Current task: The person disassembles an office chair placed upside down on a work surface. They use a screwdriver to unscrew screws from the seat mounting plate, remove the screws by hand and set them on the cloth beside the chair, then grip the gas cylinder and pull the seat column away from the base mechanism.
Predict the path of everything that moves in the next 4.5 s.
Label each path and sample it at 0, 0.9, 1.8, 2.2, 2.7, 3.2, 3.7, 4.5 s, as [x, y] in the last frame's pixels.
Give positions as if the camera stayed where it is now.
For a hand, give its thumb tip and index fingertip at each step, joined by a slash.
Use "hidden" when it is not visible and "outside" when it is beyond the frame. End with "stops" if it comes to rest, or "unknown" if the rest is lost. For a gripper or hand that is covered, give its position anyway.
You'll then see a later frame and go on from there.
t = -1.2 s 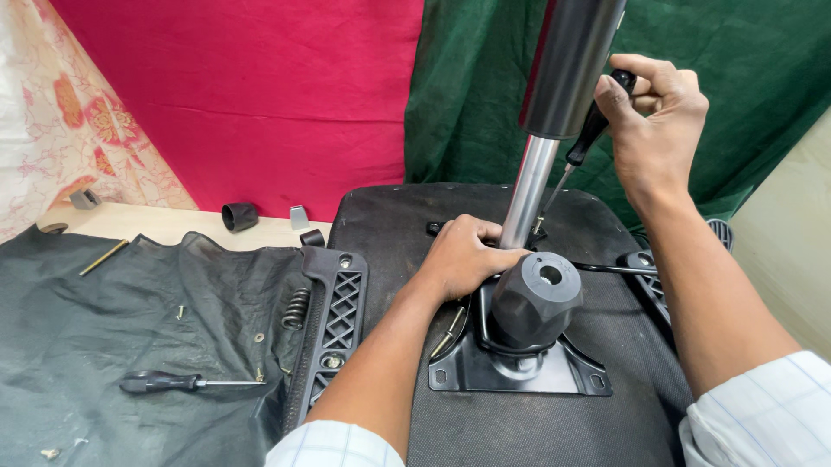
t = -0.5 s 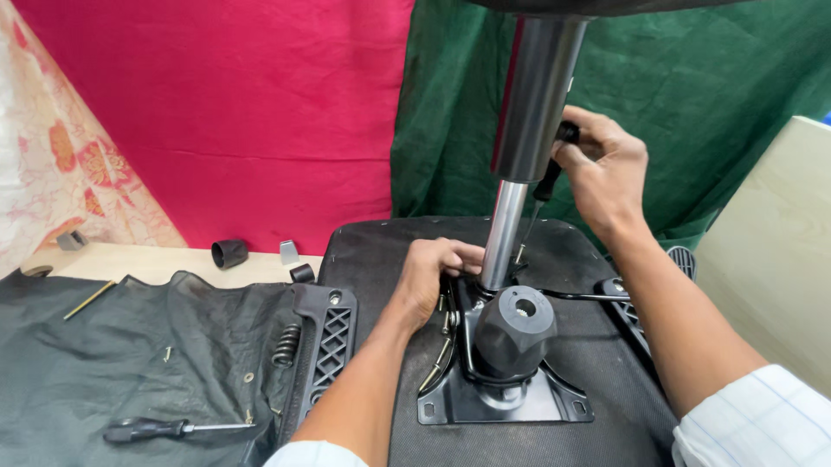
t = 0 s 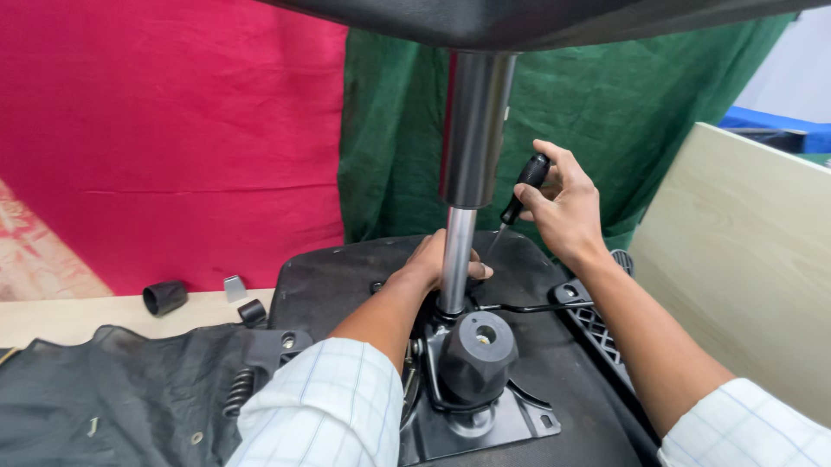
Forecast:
black-handled screwdriver: [517, 204] [542, 225] [580, 275] [635, 362] [574, 444] outside outside hidden
brass-coloured mounting screw: [429, 274] [368, 275] hidden hidden hidden hidden hidden hidden
left hand: [487, 276]/[475, 263] [362, 255]/[364, 259] [395, 320]/[389, 307] [399, 338]/[387, 331] [401, 335]/[394, 315] [408, 368]/[405, 354] [381, 460]/[401, 377] [404, 408]/[393, 381]
right hand: [518, 189]/[534, 142] [547, 208]/[586, 166] [563, 255]/[578, 248] [617, 342]/[685, 333] [610, 404]/[625, 400] [498, 455]/[518, 388] [499, 418]/[512, 338] [419, 236]/[419, 223]

